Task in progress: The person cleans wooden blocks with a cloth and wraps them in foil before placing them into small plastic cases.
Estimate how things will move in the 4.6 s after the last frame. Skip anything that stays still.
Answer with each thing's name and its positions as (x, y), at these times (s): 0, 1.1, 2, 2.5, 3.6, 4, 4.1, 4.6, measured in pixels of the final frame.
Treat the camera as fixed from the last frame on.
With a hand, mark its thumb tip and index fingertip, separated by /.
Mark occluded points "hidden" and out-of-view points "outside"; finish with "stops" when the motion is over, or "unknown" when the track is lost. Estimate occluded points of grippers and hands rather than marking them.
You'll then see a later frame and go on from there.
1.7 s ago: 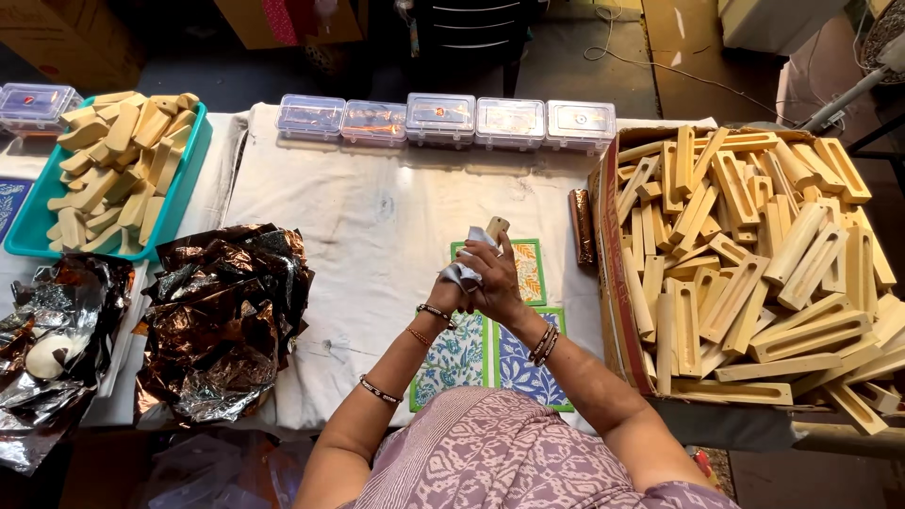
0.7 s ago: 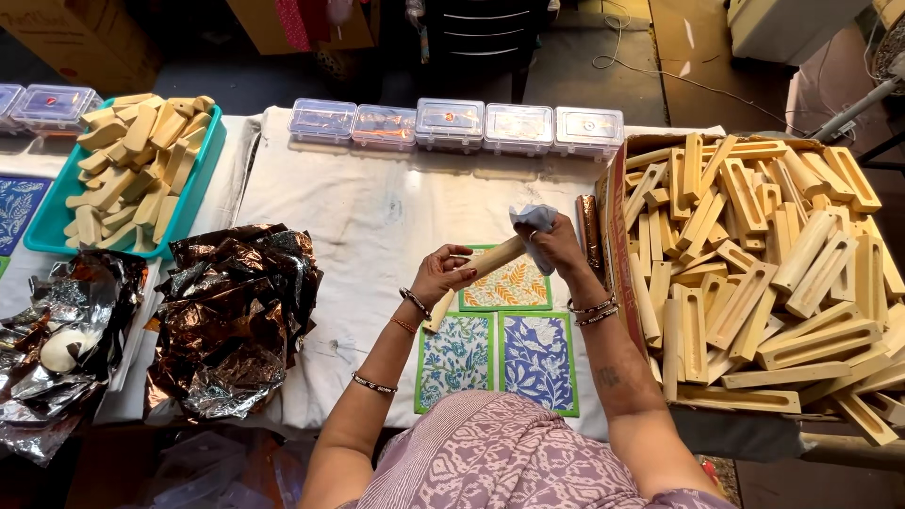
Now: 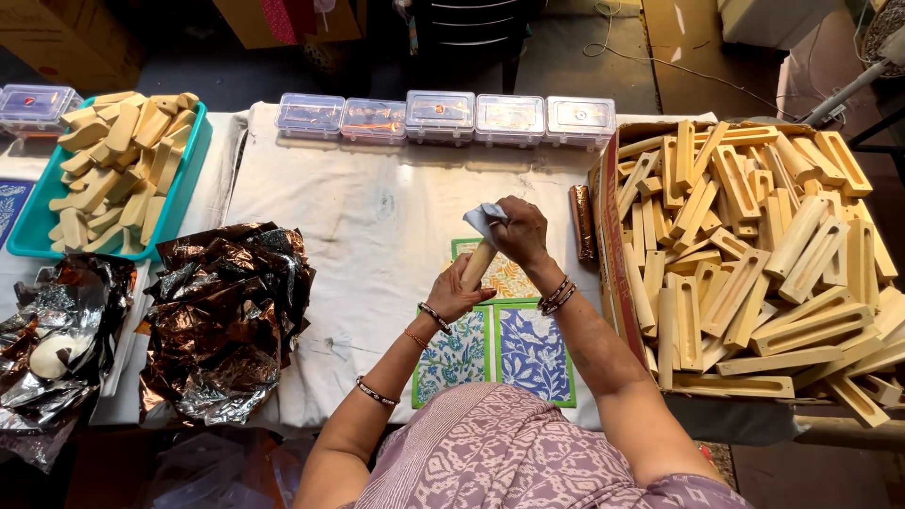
pale blue-white cloth: (485, 219) (520, 280) (492, 268) (462, 281) (533, 234) (516, 239) (538, 242) (512, 270)
long pale wooden block: (479, 262) (465, 287) stops
long pale wooden block: hidden (446, 278) (424, 282) hidden (488, 263) (497, 279) (503, 265) (459, 263)
left hand: (495, 294)/(476, 257) (450, 289)/(443, 276) (439, 302)/(418, 295) (466, 276)/(474, 283) (483, 275)/(486, 277) (489, 278)/(496, 285) (488, 276)/(494, 277) (451, 260)/(441, 242)
right hand: (494, 211)/(495, 210) (524, 269)/(528, 275) (497, 254)/(494, 270) (466, 274)/(467, 269) (534, 219)/(533, 228) (521, 231)/(522, 237) (550, 219)/(538, 225) (500, 265)/(497, 258)

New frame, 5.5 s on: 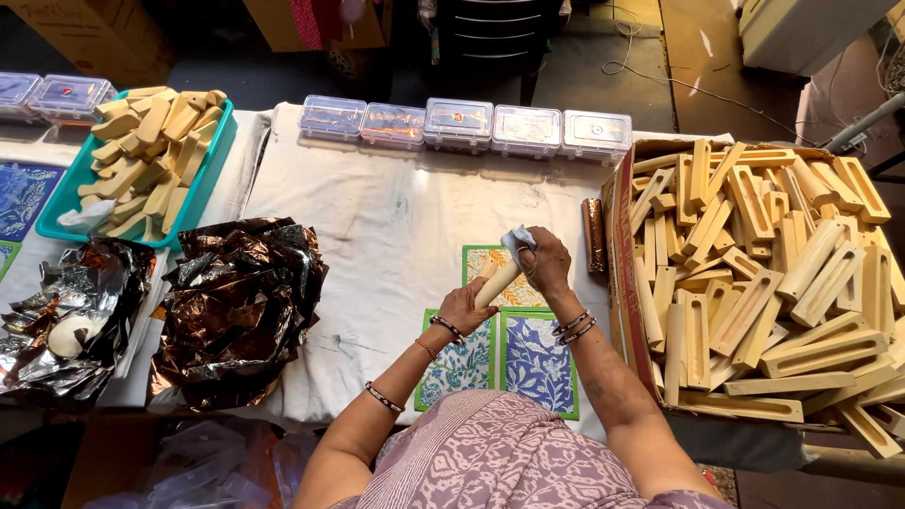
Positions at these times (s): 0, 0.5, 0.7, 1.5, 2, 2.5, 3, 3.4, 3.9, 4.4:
pale blue-white cloth: (518, 243) (502, 261) (547, 233) (510, 293) (547, 258) (491, 275) (585, 294) (584, 304) stops
long pale wooden block: (484, 279) (484, 279) (484, 279) (484, 279) (484, 279) (480, 288) (477, 293) (476, 296) (491, 284) (490, 252)
long pale wooden block: (498, 281) (490, 292) (506, 277) (479, 248) (492, 267) (490, 303) (477, 284) (458, 276) (454, 262) (482, 251)
left hand: (498, 307)/(488, 282) (501, 307)/(490, 291) (493, 284)/(494, 293) (491, 262)/(491, 256) (479, 277)/(478, 263) (507, 322)/(497, 302) (480, 303)/(468, 285) (459, 294)/(450, 278) (460, 276)/(458, 277) (489, 275)/(480, 257)
right hand: (521, 246)/(520, 236) (498, 264)/(499, 257) (542, 234)/(542, 230) (518, 258)/(495, 265) (527, 256)/(529, 254) (488, 275)/(496, 268) (565, 291)/(578, 271) (493, 298)/(474, 284) (492, 272)/(493, 275) (492, 255)/(485, 249)

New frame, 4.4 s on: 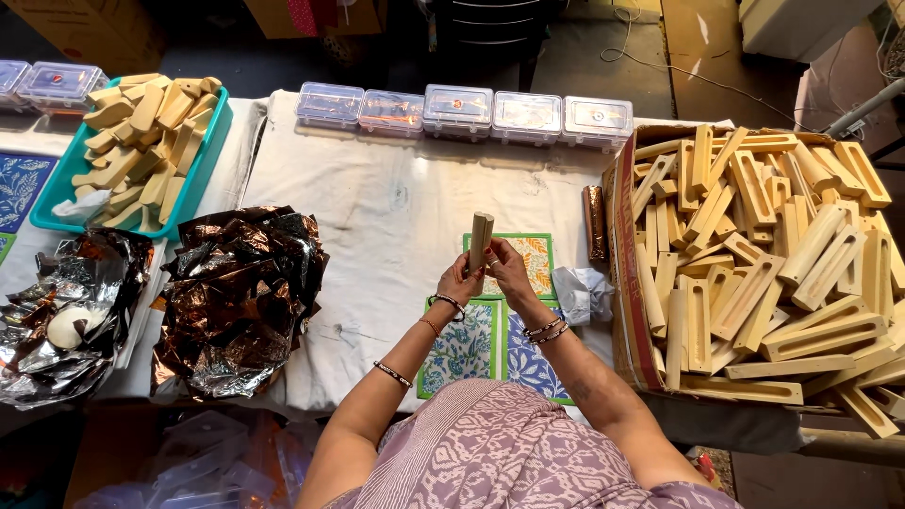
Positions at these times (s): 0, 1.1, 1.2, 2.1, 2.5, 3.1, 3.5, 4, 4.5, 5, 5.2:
long pale wooden block: (485, 243) (459, 263) (458, 264) (468, 300) (466, 302) (483, 271) (478, 270) (471, 273) (480, 265) (477, 255) (460, 244)
long pale wooden block: (477, 243) (455, 268) (453, 270) (468, 304) (466, 306) (484, 274) (482, 273) (478, 278) (488, 268) (488, 257) (474, 248)
copper and silver foil sheet: hidden hidden hidden hidden hidden hidden hidden (207, 187) (371, 242) (424, 237) (419, 261)
left hand: (483, 267)/(474, 249) (480, 281)/(475, 276) (478, 279)/(475, 278) (455, 310)/(458, 293) (455, 309)/(454, 291) (317, 274)/(308, 258) (237, 301)/(222, 289) (246, 222)/(243, 219) (400, 295)/(408, 270) (428, 244)/(429, 247) (416, 221)/(427, 218)
right hand: (486, 246)/(480, 240) (479, 290)/(478, 267) (479, 297)/(479, 270) (496, 312)/(481, 289) (493, 311)/(479, 290) (508, 282)/(504, 268) (507, 283)/(504, 268) (503, 287)/(500, 274) (495, 288)/(506, 275) (487, 273)/(478, 273) (481, 261)/(465, 258)

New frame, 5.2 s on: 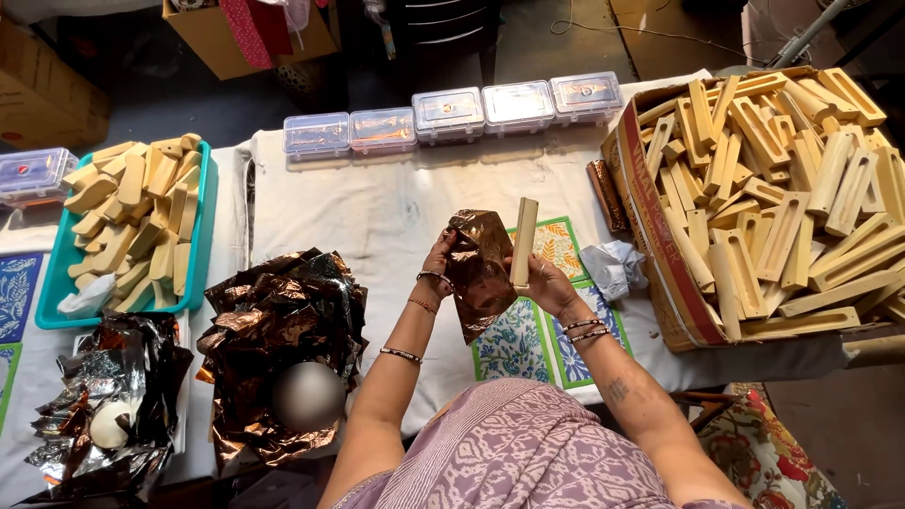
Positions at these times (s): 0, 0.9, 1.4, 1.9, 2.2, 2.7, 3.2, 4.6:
long pale wooden block: (526, 242) (491, 307) (496, 316) (518, 256) (510, 285) (508, 282) (506, 280) (493, 284)
long pale wooden block: (520, 242) (488, 301) (493, 312) (515, 260) (508, 289) (506, 287) (505, 286) (492, 289)
copper and silver foil sheet: (479, 269) (486, 240) (509, 250) (517, 260) (509, 254) (510, 258) (508, 254) (505, 250)
left hand: (455, 230)/(463, 225) (452, 244)/(451, 228) (471, 290)/(483, 276) (483, 299)/(482, 298) (479, 276)/(476, 274) (496, 244)/(478, 225) (470, 204)/(465, 201) (469, 291)/(472, 286)
right hand: (532, 253)/(512, 254) (523, 295)/(510, 275) (528, 311)/(509, 295) (534, 277)/(532, 254) (531, 298)/(528, 278) (536, 295)/(528, 275) (533, 293)/(526, 274) (526, 293)/(509, 274)

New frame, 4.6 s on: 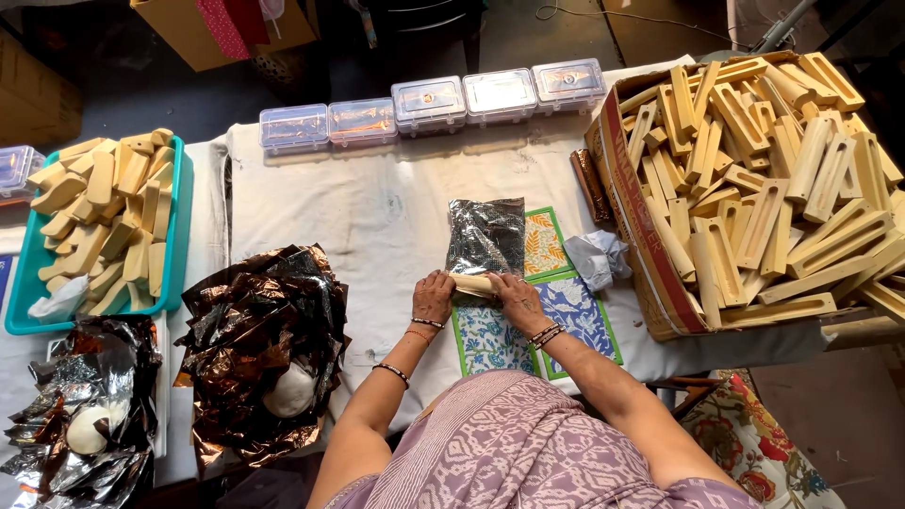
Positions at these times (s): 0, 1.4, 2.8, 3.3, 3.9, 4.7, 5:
left hand: (450, 289)/(452, 283) (470, 267)/(467, 264) (471, 283)/(471, 267) (462, 277)/(467, 262) stops
right hand: (506, 291)/(489, 272) (490, 290)/(490, 265) (505, 252)/(508, 248) (494, 270)/(485, 264) (501, 272)/(500, 270) (497, 273)/(487, 261) (493, 265)/(487, 260)

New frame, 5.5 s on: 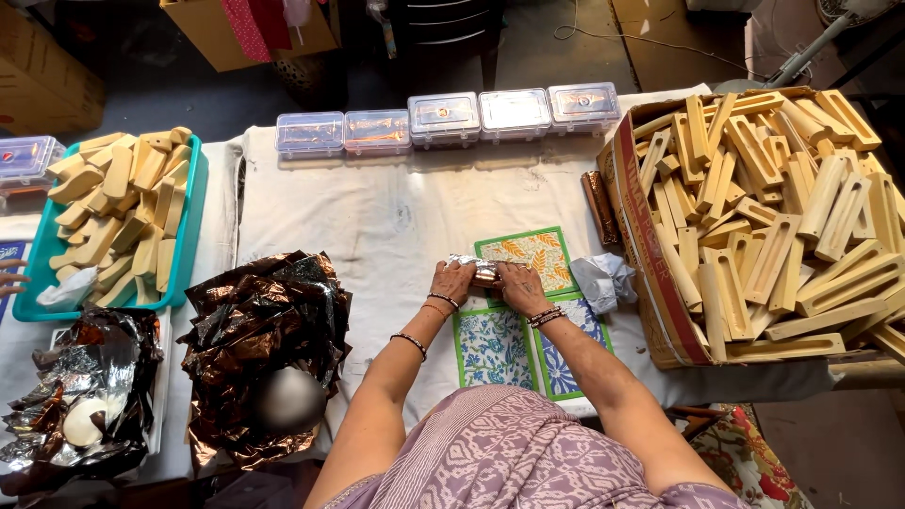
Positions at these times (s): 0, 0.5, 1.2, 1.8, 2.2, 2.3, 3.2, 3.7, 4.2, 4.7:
copper and silver foil sheet: (482, 271) (484, 275) (483, 283) (484, 283) (482, 265) (487, 252) (474, 245) stops
left hand: (466, 280)/(474, 271) (467, 277)/(471, 273) (468, 277)/(471, 273) (468, 281)/(471, 274) (464, 269)/(452, 236) (461, 249)/(439, 231) (468, 246)/(453, 218) (458, 243)/(461, 229) stops
right hand: (497, 282)/(500, 272) (499, 288)/(497, 272) (494, 292)/(492, 274) (496, 295)/(497, 276) (503, 282)/(501, 271) (497, 267)/(493, 273) (494, 263)/(491, 243) (505, 260)/(499, 243) (528, 233)/(521, 234) (509, 249)/(508, 249)

